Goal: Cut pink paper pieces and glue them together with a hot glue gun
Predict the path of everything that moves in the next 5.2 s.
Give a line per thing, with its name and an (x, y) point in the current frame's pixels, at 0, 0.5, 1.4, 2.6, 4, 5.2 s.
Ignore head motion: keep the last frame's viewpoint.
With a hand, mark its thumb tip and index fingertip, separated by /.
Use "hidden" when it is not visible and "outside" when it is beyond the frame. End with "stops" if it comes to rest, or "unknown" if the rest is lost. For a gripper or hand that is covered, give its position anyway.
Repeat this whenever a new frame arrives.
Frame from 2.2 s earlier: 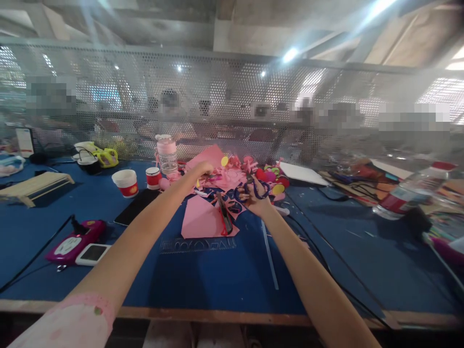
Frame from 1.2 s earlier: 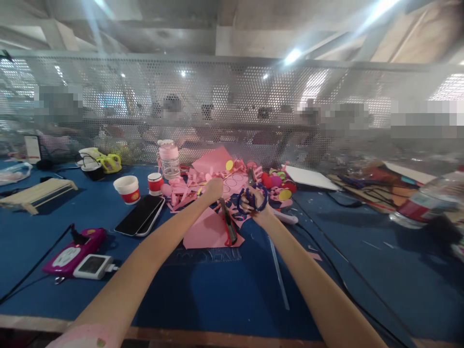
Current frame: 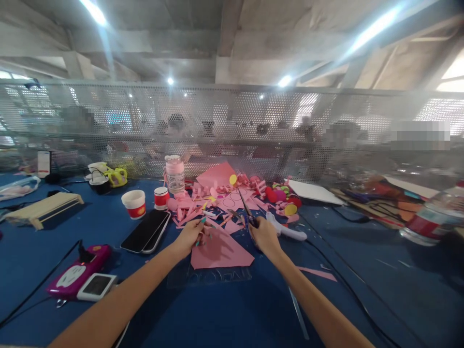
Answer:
blue-handled scissors: (249, 217) (248, 222) (237, 233) (237, 238) (235, 240) (235, 246)
teal pen: (201, 231) (200, 221) (197, 214) (195, 222) (200, 222) (203, 229)
left hand: (209, 219)/(209, 225) (209, 214)/(210, 214) (199, 212)/(207, 219) (197, 224)/(206, 221) (205, 224)/(206, 227) (207, 232)/(206, 236)
right hand: (248, 222)/(250, 227) (239, 221)/(243, 225) (225, 232)/(237, 241) (223, 235)/(235, 242) (221, 238)/(234, 249) (217, 243)/(237, 257)

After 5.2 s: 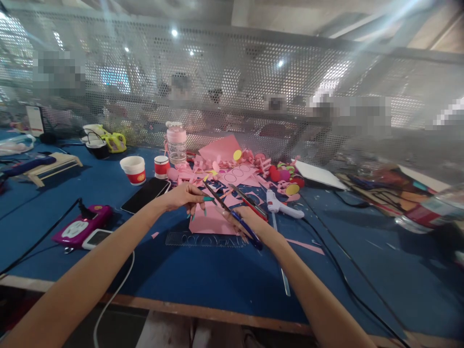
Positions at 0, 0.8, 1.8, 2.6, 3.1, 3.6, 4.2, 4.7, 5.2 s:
blue-handled scissors: (236, 217) hidden (236, 210) (235, 210) (233, 210) (246, 207) (251, 203) stops
teal pen: (204, 199) (205, 200) (205, 200) (204, 199) (207, 202) (199, 196) (216, 197) hidden hidden
red-handled scissors: (252, 204) (252, 204) (252, 204) hidden hidden hidden hidden (240, 196) (242, 197)
left hand: (209, 202)/(207, 206) (210, 202)/(207, 206) (212, 202)/(209, 206) (211, 202)/(207, 207) (213, 202)/(210, 207) (201, 193)/(202, 197) (219, 200)/(213, 193) (222, 197)/(218, 195) unknown

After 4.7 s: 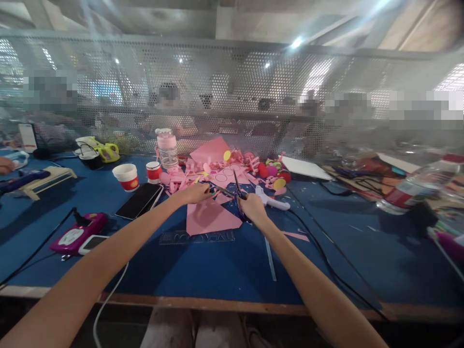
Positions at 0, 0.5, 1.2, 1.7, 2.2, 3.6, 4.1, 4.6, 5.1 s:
blue-handled scissors: (239, 196) (239, 197) (240, 195) (243, 192) (248, 186) hidden (218, 182) stops
pink paper sheet: (211, 218) (211, 218) (211, 218) (211, 218) (211, 218) (208, 209) (204, 202) (202, 210) (203, 209)
teal pen: hidden hidden hidden hidden hidden hidden hidden (186, 200) (177, 190)
red-handled scissors: (225, 192) (227, 193) (229, 194) (227, 192) (229, 205) stops
right hand: (236, 197)/(238, 206) (236, 197)/(238, 206) (235, 197)/(237, 206) (241, 194)/(242, 199) (246, 193)/(251, 198) unknown

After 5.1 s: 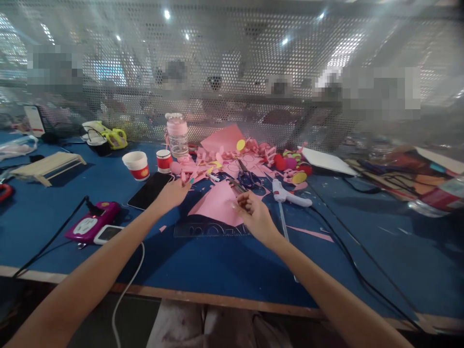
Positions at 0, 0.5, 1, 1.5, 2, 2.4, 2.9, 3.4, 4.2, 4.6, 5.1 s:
pink paper sheet: (219, 204) (226, 194) (222, 189) (220, 192) (225, 195) (225, 195) (209, 171) (209, 169) (214, 171) (222, 195) (218, 209)
teal pen: (190, 182) (198, 187) (196, 182) (197, 185) (199, 187) (204, 192) (188, 174) (188, 174) (193, 176) (199, 182) (201, 186)
clear stencil ruler: (212, 230) (212, 230) (212, 230) (212, 230) (212, 230) (212, 230) (208, 228) (210, 220) hidden hidden hidden
left hand: (190, 182)/(188, 189) (202, 188)/(196, 192) (201, 185)/(197, 183) (202, 187)/(199, 185) (204, 189)/(198, 187) (207, 190)/(204, 187) (195, 173)/(186, 177) (196, 173)/(187, 177) (200, 176)/(192, 179) (205, 182)/(199, 185) (207, 187)/(201, 187)
right hand: (229, 204)/(237, 202) (239, 197)/(246, 195) (223, 211)/(226, 199) (223, 212)/(221, 197) (234, 197)/(233, 190) (235, 195)/(233, 191) (217, 234)/(225, 213) (215, 231)/(228, 220) (239, 162)/(235, 175) (228, 190)/(229, 187) (237, 193)/(239, 190)

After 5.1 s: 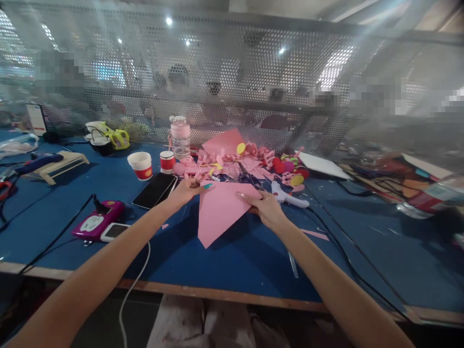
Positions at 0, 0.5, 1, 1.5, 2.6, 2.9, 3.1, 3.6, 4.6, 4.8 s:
pink paper sheet: (223, 208) (220, 206) (215, 207) (214, 210) (220, 204) (218, 206) (219, 206) (216, 207) (232, 174) (230, 174)
teal pen: (205, 187) (203, 184) (203, 185) (201, 183) (198, 177) (199, 179) (194, 175) (199, 178) (204, 177) (199, 177)
left hand: (211, 187)/(205, 187) (208, 185)/(203, 182) (208, 185)/(205, 179) (205, 183)/(201, 179) (198, 177)/(198, 181) (200, 179)/(197, 186) (195, 176)/(196, 182) (197, 179)/(194, 188) (205, 176)/(194, 186) (204, 176)/(192, 185)
right hand: (240, 194)/(242, 190) (237, 197)/(239, 193) (232, 203)/(235, 200) (231, 205)/(233, 200) (239, 196)/(243, 198) (237, 196)/(240, 197) (237, 196)/(240, 198) (236, 198)/(238, 200) (248, 186)/(250, 192) (250, 184)/(245, 189)

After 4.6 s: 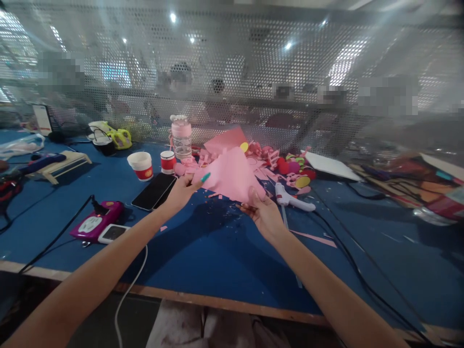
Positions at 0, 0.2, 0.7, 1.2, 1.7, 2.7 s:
pink paper sheet: (233, 176) (230, 175) (235, 196) (230, 200) (224, 208) (224, 215)
teal pen: (204, 179) (198, 178) (204, 184) (187, 172) (208, 184) (212, 193)
left hand: (204, 178)/(193, 188) (203, 178)/(191, 186) (208, 183)/(197, 190) (189, 172)/(193, 166) (207, 185)/(209, 179) (214, 194)/(214, 190)
right hand: (249, 188)/(251, 194) (251, 187)/(246, 192) (243, 200)/(240, 197) (236, 207)/(235, 200) (228, 214)/(228, 210) (225, 218)/(227, 215)

